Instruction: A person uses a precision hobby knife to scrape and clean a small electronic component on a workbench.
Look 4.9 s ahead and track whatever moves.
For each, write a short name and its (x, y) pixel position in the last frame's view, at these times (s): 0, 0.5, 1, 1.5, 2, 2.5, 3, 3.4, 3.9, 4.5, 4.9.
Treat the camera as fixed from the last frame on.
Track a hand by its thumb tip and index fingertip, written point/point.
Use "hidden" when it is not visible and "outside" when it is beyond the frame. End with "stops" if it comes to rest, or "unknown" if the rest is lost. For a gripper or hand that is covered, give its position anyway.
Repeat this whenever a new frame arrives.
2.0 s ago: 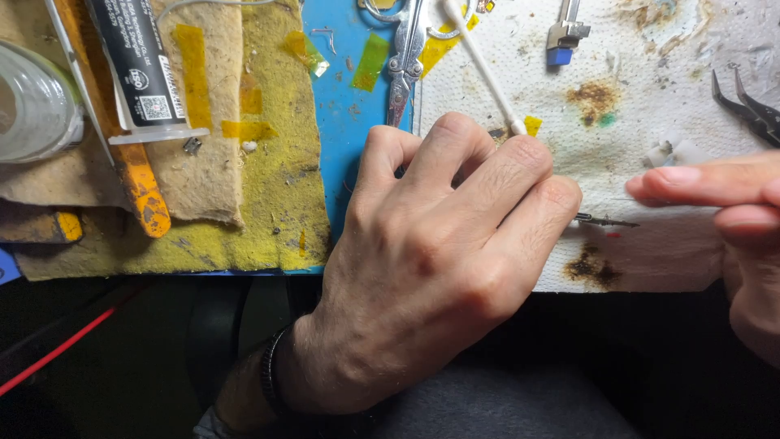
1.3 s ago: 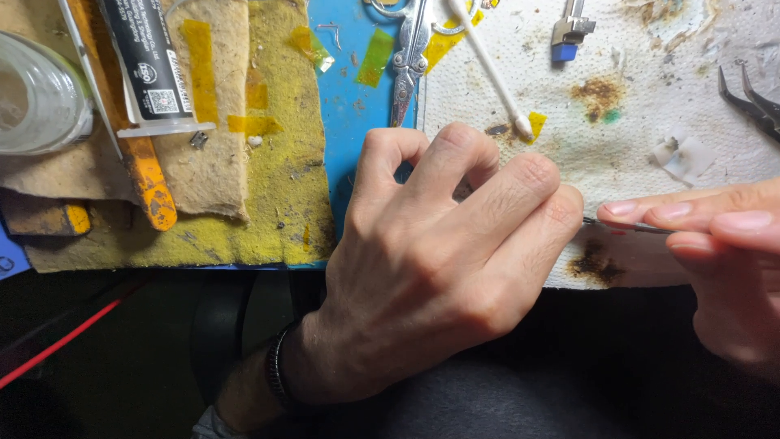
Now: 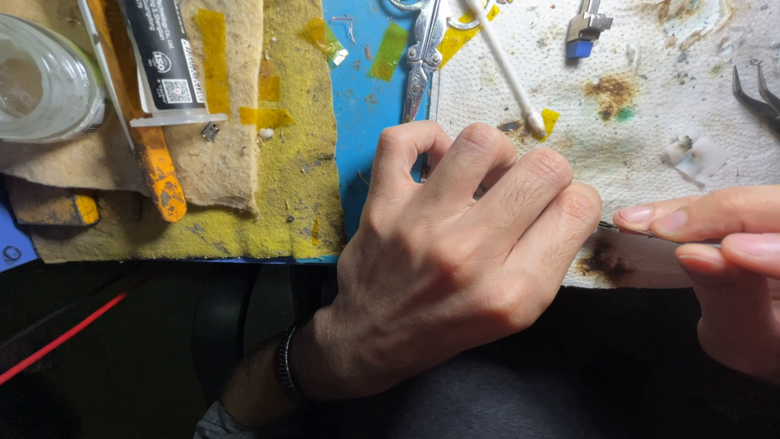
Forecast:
small dark circuit board: (604, 224) (607, 226) (606, 224) (606, 225) (601, 225) (604, 225) (601, 229) (613, 232) (606, 241) (650, 230) (680, 223)
metal precision hobby knife: (670, 239) (670, 231) (681, 231) (684, 231) (678, 233) (689, 233) (652, 199) (671, 209) (701, 225) (715, 200) (710, 218)
left hand: (555, 164)/(547, 229) (567, 162)/(551, 223) (557, 168)/(541, 220) (555, 159)/(543, 221) (551, 163)/(539, 220) (554, 163)/(541, 220) (554, 165)/(542, 223) (566, 181)/(548, 231) (631, 240)/(560, 278) (618, 167)/(582, 213) (641, 188)/(619, 214)
right hand: (723, 244)/(719, 240) (707, 231)/(709, 229) (708, 238)/(719, 212) (717, 242)/(735, 224) (696, 240)/(719, 234) (727, 239)/(740, 232) (699, 246)/(684, 211) (741, 257)/(751, 245) (741, 221)/(743, 203) (754, 180)/(758, 166) (736, 213)/(672, 209)

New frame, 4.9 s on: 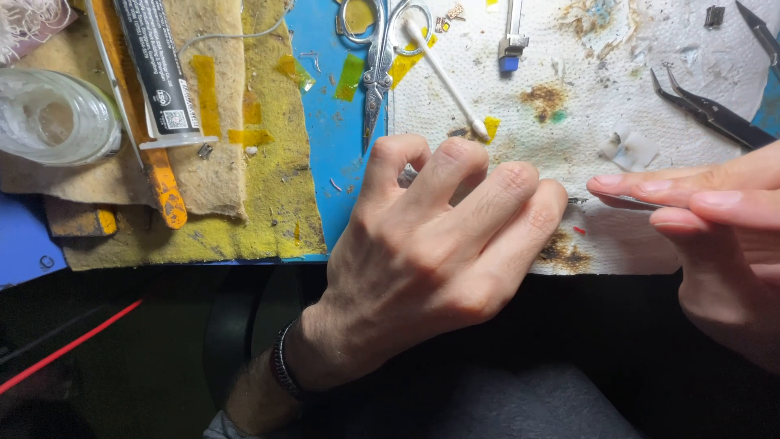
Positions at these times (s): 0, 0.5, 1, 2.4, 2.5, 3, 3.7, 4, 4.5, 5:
small dark circuit board: (573, 200) (564, 195) (557, 200) (550, 205) stops
metal precision hobby knife: (648, 205) (630, 222) (620, 221) (619, 213) (619, 214) (620, 213) (629, 214) stops
left hand: (533, 172)/(533, 198) (519, 176)/(530, 196) (521, 172)/(523, 195) (513, 162)/(514, 198) (515, 164)/(514, 200) (507, 161)/(506, 205) (504, 161)/(497, 209) stops
right hand: (664, 198)/(620, 200) (651, 203)/(622, 220) (642, 203)/(627, 229) (656, 199)/(656, 222) (667, 207)/(654, 221) (657, 203)/(652, 227) (660, 197)/(634, 221) (683, 210)/(689, 213) (657, 204)/(640, 221) (660, 202)/(648, 218)

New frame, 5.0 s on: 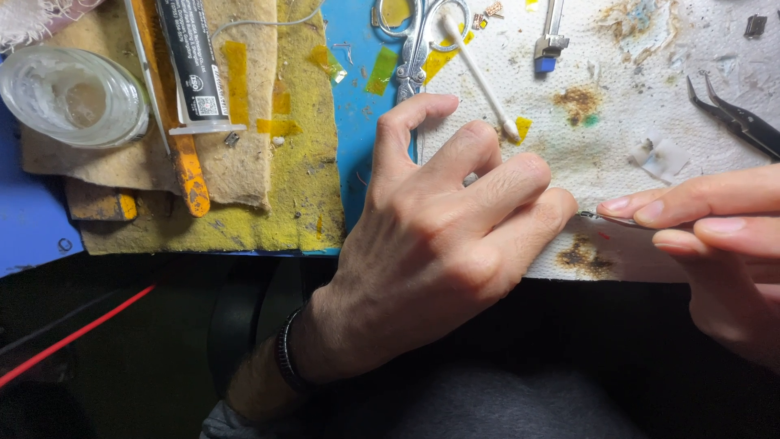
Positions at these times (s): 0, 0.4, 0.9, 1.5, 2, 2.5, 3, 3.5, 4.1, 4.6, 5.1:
metal precision hobby knife: (658, 227) (644, 225) (642, 226) (640, 228) (638, 225) (631, 227) (630, 226) (635, 224) (640, 226) stops
right hand: (685, 214)/(671, 229) (602, 190)/(575, 184) (674, 216)/(667, 229) (663, 205)/(645, 227) (665, 203)/(652, 229) (653, 197)/(635, 227) (662, 198)/(640, 232) (658, 208)/(634, 231) (654, 217)/(633, 226) (663, 225)/(650, 237) (676, 230)/(667, 231)

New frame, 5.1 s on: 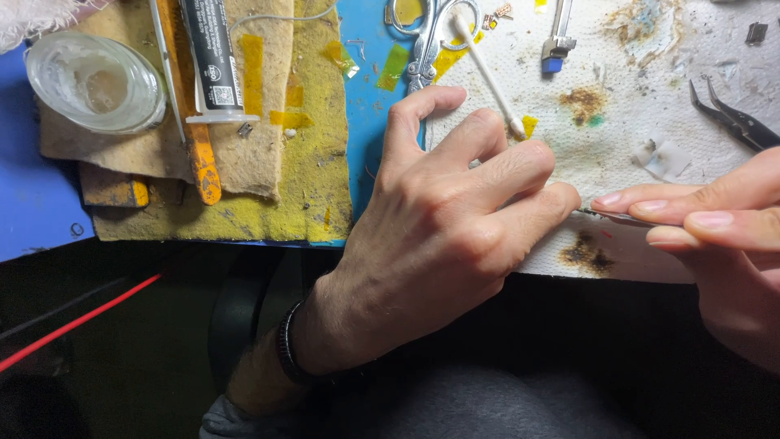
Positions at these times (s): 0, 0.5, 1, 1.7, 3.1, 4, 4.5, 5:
small dark circuit board: (586, 211) (590, 210) (586, 200) (583, 195) (597, 196) (591, 199) stops
metal precision hobby knife: (646, 223) (692, 203) (657, 212) (735, 197) (673, 199) (643, 196) (646, 205) (644, 204)
left hand: (549, 165)/(539, 203) (554, 168)/(542, 202) (543, 177)/(562, 193) (608, 248)/(579, 234) (573, 181)/(548, 191) (572, 175)/(546, 177) (568, 167)/(541, 177) (571, 165)/(544, 179)
right hand: (677, 230)/(669, 230) (730, 215)/(734, 209) (703, 228)/(705, 243) (675, 195)/(668, 206) (704, 185)/(715, 191) (666, 181)/(678, 196) (682, 199)/(671, 207) (682, 197)/(686, 191)

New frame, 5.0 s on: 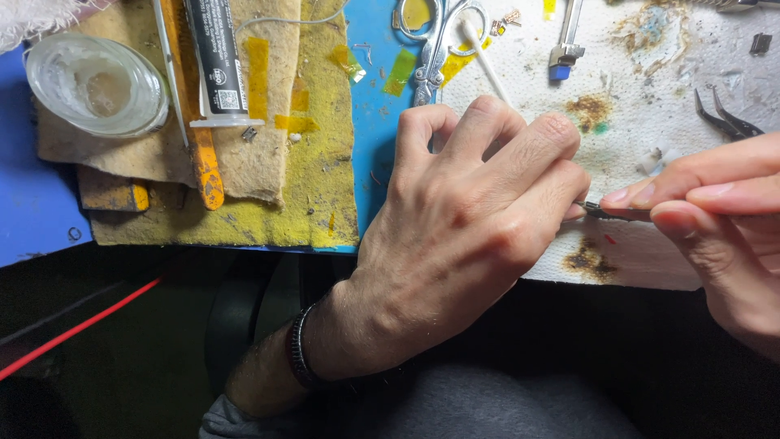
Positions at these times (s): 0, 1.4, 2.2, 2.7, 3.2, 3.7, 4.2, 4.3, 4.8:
left hand: (579, 176)/(552, 189) (574, 174)/(550, 189) (571, 176)/(547, 193) (569, 180)/(545, 193) (569, 179)/(543, 192) (571, 184)/(548, 193) (578, 193)/(555, 190) (581, 196)/(554, 191) (575, 203)/(548, 194)
right hand: (685, 206)/(690, 200) (677, 213)/(680, 222) (673, 208)/(682, 212) (683, 209)/(676, 210) (667, 207)/(656, 227) (688, 216)/(678, 217) (682, 213)/(682, 221) (673, 205)/(660, 208) (669, 199)/(644, 202)

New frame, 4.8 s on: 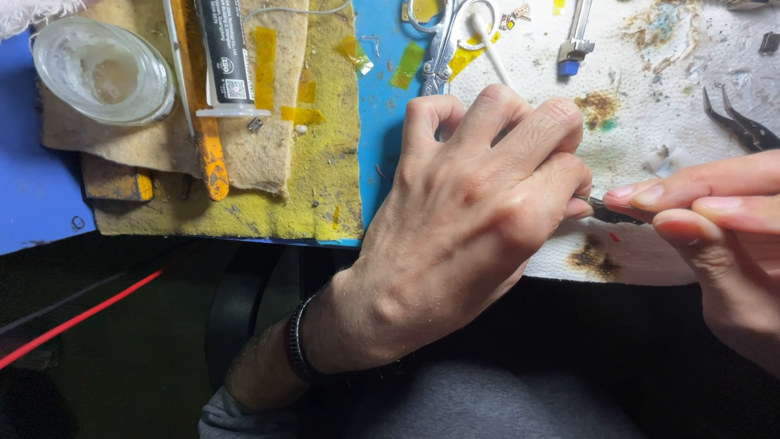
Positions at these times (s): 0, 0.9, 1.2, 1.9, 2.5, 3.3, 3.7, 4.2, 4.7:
metal precision hobby knife: (648, 215) (650, 211) (647, 210) (668, 211) (644, 215) (650, 218) (656, 219) (647, 216) (665, 210)
right hand: (677, 197)/(651, 200) (687, 201)/(687, 211) (682, 203)/(689, 210) (722, 197)/(682, 217) (673, 205)/(670, 223) (690, 213)/(699, 216) (698, 214)/(695, 216) (684, 215)/(703, 214) (717, 200)/(698, 223)

